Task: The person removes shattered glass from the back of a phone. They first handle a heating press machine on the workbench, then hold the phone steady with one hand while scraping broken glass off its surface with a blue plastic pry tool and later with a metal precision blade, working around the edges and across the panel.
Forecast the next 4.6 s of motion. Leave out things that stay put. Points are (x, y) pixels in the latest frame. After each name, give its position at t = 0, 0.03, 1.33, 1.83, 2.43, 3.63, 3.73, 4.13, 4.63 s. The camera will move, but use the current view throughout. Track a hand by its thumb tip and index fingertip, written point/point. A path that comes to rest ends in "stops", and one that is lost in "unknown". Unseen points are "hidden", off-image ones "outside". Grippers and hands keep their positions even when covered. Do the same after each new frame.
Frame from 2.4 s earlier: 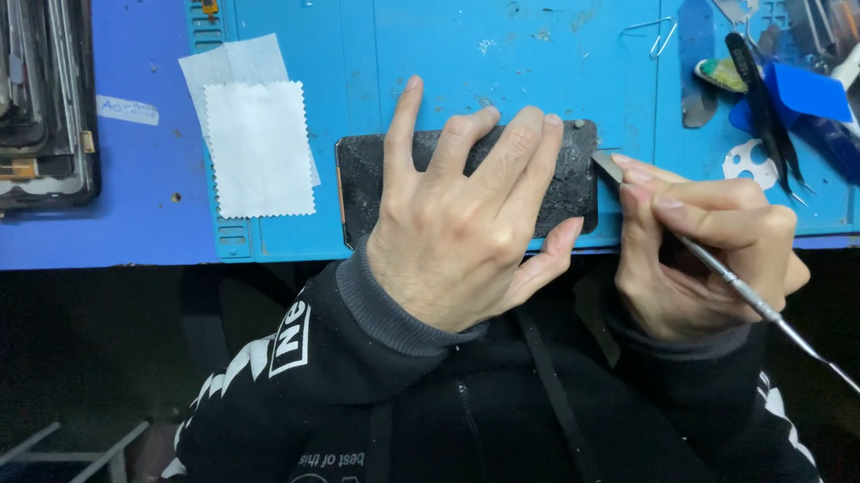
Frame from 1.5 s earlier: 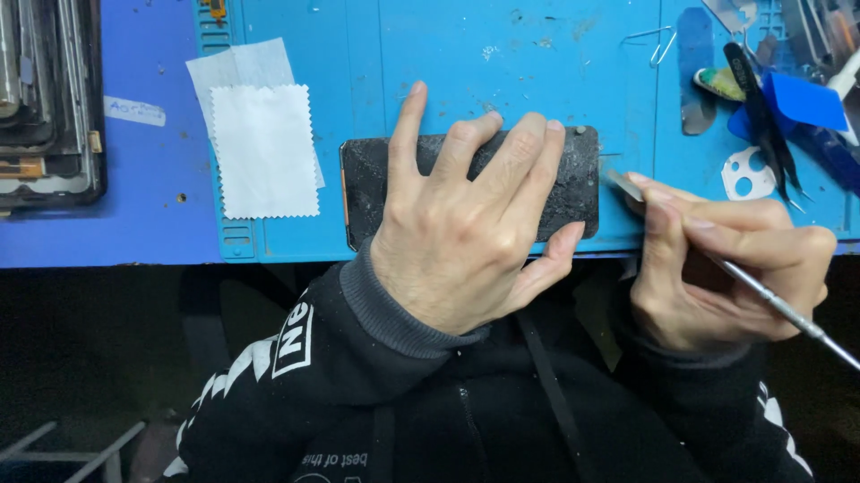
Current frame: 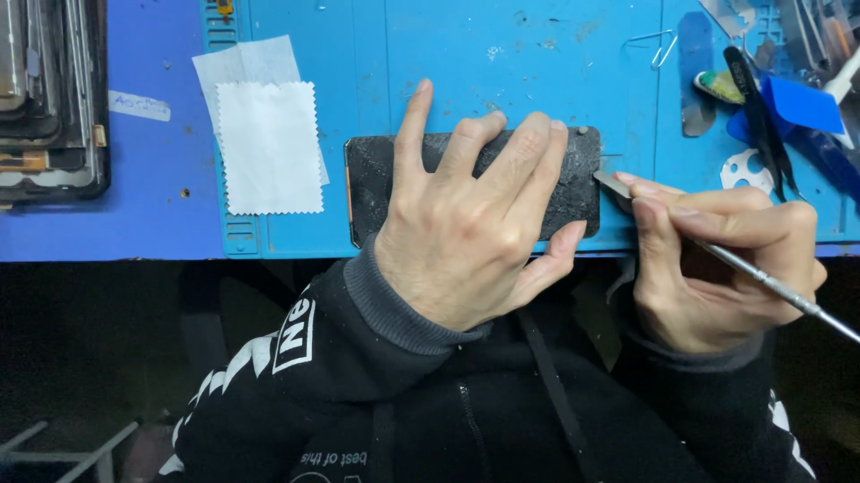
metal precision blade tool: (747, 270) (746, 268) (739, 274) (731, 278) (726, 283) (736, 286) (731, 283) (736, 288) (758, 261)
right hand: (640, 188)/(695, 212) (641, 189)/(695, 212) (637, 189)/(691, 215) (631, 185)/(682, 217) (629, 187)/(678, 220) (633, 185)/(688, 213) (633, 181)/(684, 217) (635, 183)/(686, 220) (641, 181)/(698, 210)

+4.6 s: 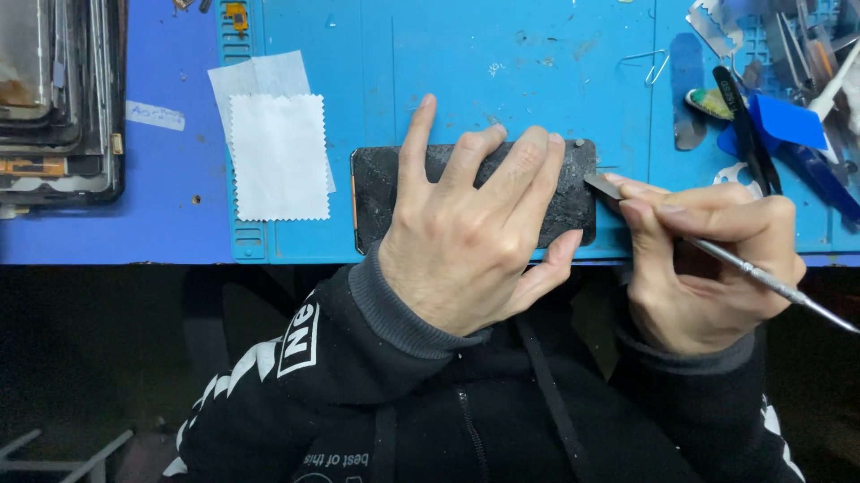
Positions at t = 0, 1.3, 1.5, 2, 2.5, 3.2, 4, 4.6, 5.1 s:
metal precision blade tool: (742, 266) (739, 265) (752, 262) (781, 172) (761, 146) (767, 146) (774, 151) (768, 146) (767, 156)
left hand: (573, 241)/(551, 144) (573, 240)/(553, 144) (574, 241)/(553, 142) (580, 239)/(562, 139) (577, 236)/(560, 138) (577, 237)/(562, 137) (583, 238)/(565, 140) (581, 241)/(577, 142) (580, 238)/(562, 144)
right hand: (631, 192)/(684, 218) (629, 198)/(686, 219) (640, 201)/(691, 220) (686, 162)/(729, 153) (666, 160)/(717, 150) (676, 152)/(721, 151) (672, 160)/(727, 153) (663, 164)/(717, 149) (663, 162)/(719, 159)

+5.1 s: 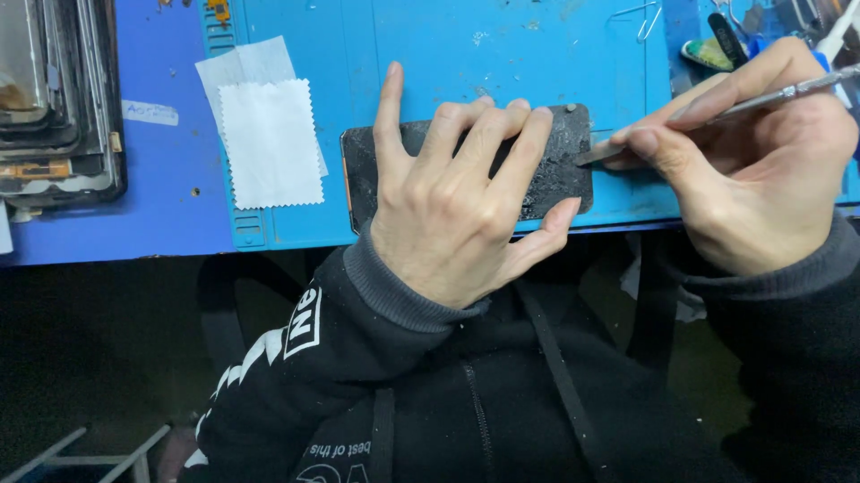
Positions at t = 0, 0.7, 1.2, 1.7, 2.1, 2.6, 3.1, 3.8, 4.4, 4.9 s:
metal precision blade tool: (747, 105) (751, 115) (752, 131) (768, 110) (791, 109) (791, 114) (779, 120) (733, 123) (739, 127) (739, 119)
left hand: (568, 209)/(538, 113) (571, 213)/(536, 108) (569, 211)/(536, 106) (562, 206)/(533, 95) (560, 214)/(532, 101) (560, 214)/(530, 101) (558, 217)/(533, 103) (557, 212)/(527, 109) stops
right hand: (644, 124)/(699, 114) (645, 132)/(699, 122) (647, 133)/(705, 123) (644, 124)/(693, 117) (644, 132)/(683, 115) (636, 135)/(674, 121) (630, 142)/(666, 127) (631, 134)/(685, 112) (629, 134)/(683, 121) (632, 132)/(685, 111)

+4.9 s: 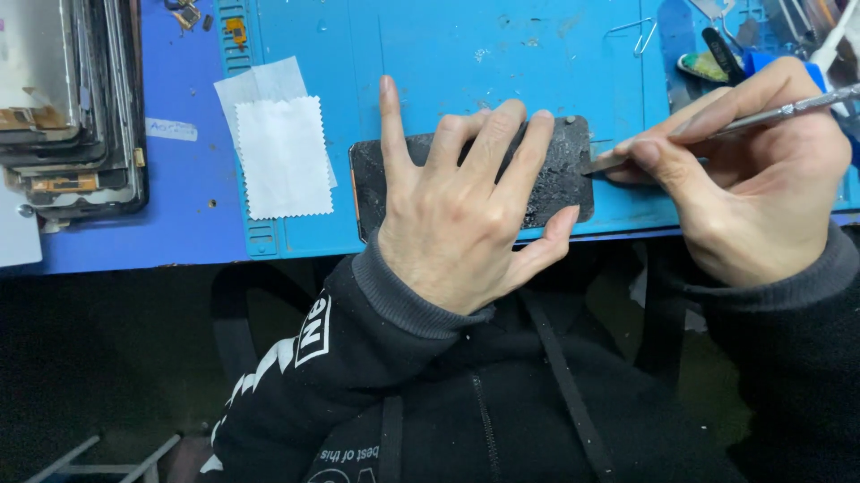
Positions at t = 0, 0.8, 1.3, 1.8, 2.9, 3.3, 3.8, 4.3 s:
metal precision blade tool: (752, 119) (754, 98) (708, 65) (676, 63) (684, 57) (690, 59) (678, 61) (685, 43)
right hand: (644, 136)/(697, 114) (675, 112)/(740, 80) (664, 91)/(696, 36) (644, 94)/(692, 38) (634, 104)/(677, 56) (642, 94)/(689, 45) (633, 109)/(678, 56) (627, 114)/(672, 65)

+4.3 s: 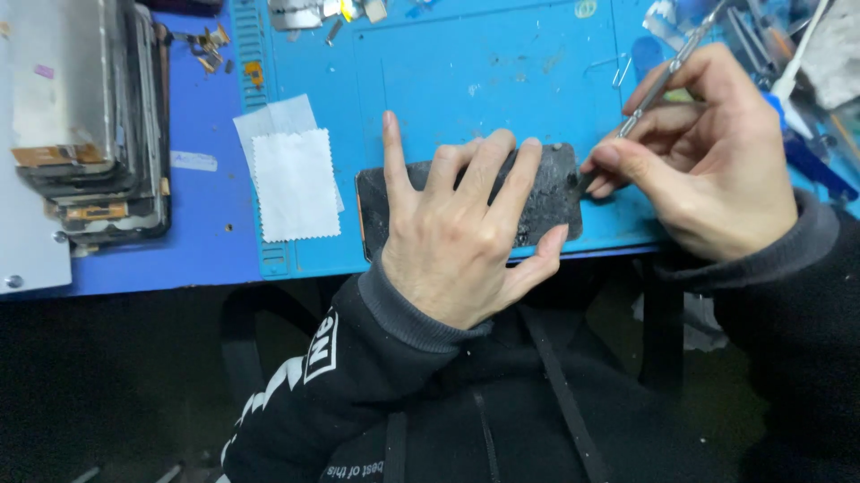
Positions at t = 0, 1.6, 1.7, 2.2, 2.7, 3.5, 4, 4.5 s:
metal precision blade tool: (660, 83) (711, 79) (710, 76) (688, 93) (681, 102) (705, 87) (713, 89) (763, 52)
right hand: (613, 146)/(650, 102) (630, 148)/(665, 106) (630, 148)/(664, 107) (629, 148)/(663, 105) (628, 153)/(660, 112) (630, 153)/(660, 109) (629, 157)/(659, 114) (660, 130)/(682, 73)

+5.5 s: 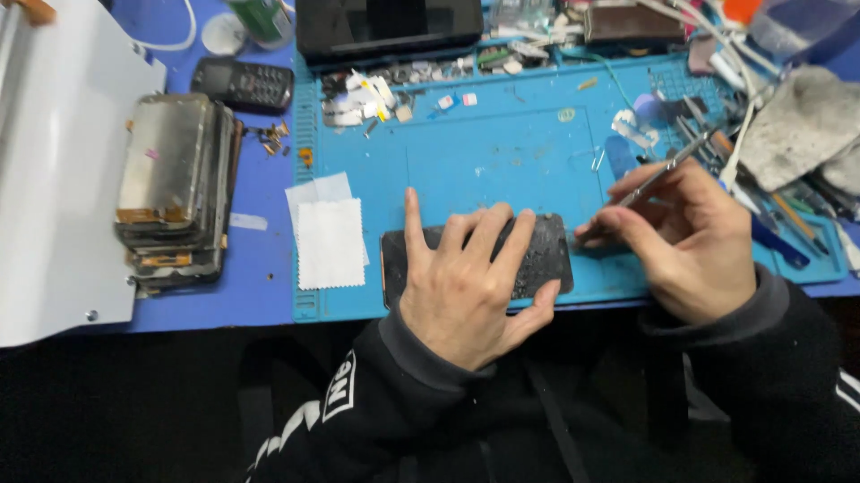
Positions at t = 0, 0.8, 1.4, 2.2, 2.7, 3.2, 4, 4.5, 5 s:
metal precision blade tool: (648, 184) (620, 201) (626, 197) (629, 202) (626, 204) (624, 204) (621, 206) stops
right hand: (610, 216)/(621, 187) (598, 223)/(624, 193) (601, 225)/(622, 195) (601, 225)/(622, 195) (596, 228)/(619, 197) (593, 231)/(617, 200) (590, 234)/(613, 206) stops

